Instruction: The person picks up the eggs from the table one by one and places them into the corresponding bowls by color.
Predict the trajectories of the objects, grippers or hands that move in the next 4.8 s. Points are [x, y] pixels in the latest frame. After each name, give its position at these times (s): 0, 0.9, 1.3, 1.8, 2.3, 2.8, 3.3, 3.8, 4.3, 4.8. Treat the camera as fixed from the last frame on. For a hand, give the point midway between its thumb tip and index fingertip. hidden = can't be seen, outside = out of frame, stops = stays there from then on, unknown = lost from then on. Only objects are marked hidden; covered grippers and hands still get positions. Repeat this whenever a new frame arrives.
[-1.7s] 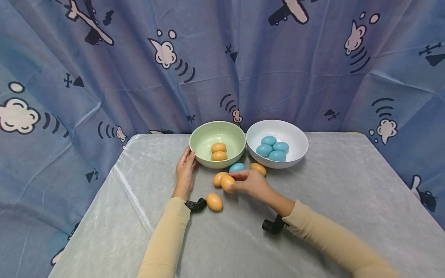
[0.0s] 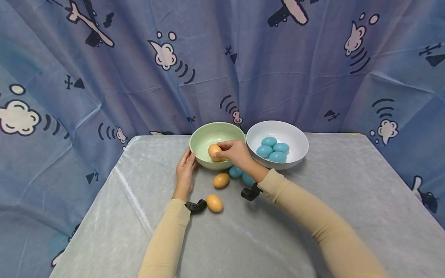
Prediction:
right hand: [222, 149] [217, 150] [216, 153] [217, 154] [220, 152] [226, 166] [228, 180] [228, 190] [227, 194] [224, 198]

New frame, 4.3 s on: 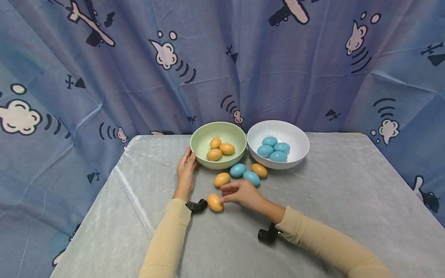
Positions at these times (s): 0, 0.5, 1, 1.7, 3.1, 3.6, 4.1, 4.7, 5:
orange egg: [216, 203] [216, 203] [216, 203] [215, 203] [216, 176] [213, 160] [213, 154] [211, 153] [209, 156]
right hand: [228, 194] [225, 198] [223, 200] [223, 200] [224, 173] [221, 157] [221, 151] [217, 152] [218, 153]

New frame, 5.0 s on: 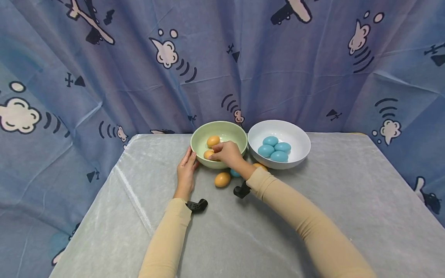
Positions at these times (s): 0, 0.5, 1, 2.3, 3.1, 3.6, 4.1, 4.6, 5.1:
orange egg: [210, 155] [210, 146] stops
right hand: [218, 153] [227, 153] [233, 168] [229, 175] [228, 176] [227, 178] [227, 179] [227, 180] [226, 175]

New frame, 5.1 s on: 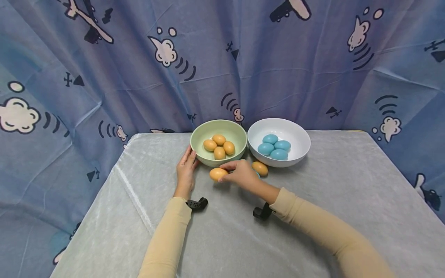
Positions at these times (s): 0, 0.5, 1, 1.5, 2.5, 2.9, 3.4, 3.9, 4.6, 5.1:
orange egg: [218, 175] [218, 161] [215, 152] [213, 152] [210, 154] stops
right hand: [226, 174] [226, 158] [223, 150] [221, 150] [220, 152] [226, 148] [246, 158] [257, 168] [259, 174] [258, 174]

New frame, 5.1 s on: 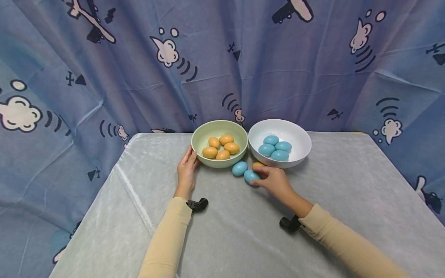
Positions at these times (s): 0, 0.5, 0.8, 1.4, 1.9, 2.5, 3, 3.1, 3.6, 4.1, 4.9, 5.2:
blue egg: [252, 178] [250, 180] [250, 181] [251, 174] [254, 165] [263, 153] [270, 148] [271, 149] [267, 151] [267, 151] [270, 155] [270, 155]
right hand: [259, 175] [257, 178] [257, 178] [258, 172] [261, 163] [272, 151] [278, 147] [278, 147] [277, 150] [276, 152] [282, 145] [284, 152]

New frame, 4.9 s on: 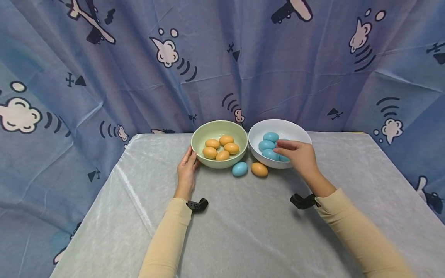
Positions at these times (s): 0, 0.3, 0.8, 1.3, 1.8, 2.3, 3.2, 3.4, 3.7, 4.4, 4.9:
orange egg: [259, 169] [259, 169] [259, 169] [259, 169] [259, 169] [256, 172] [255, 171] [254, 172] [253, 172] [253, 168] [253, 158]
right hand: [282, 145] [284, 152] [278, 171] [274, 174] [272, 174] [269, 174] [264, 171] [263, 171] [263, 171] [262, 167] [263, 157]

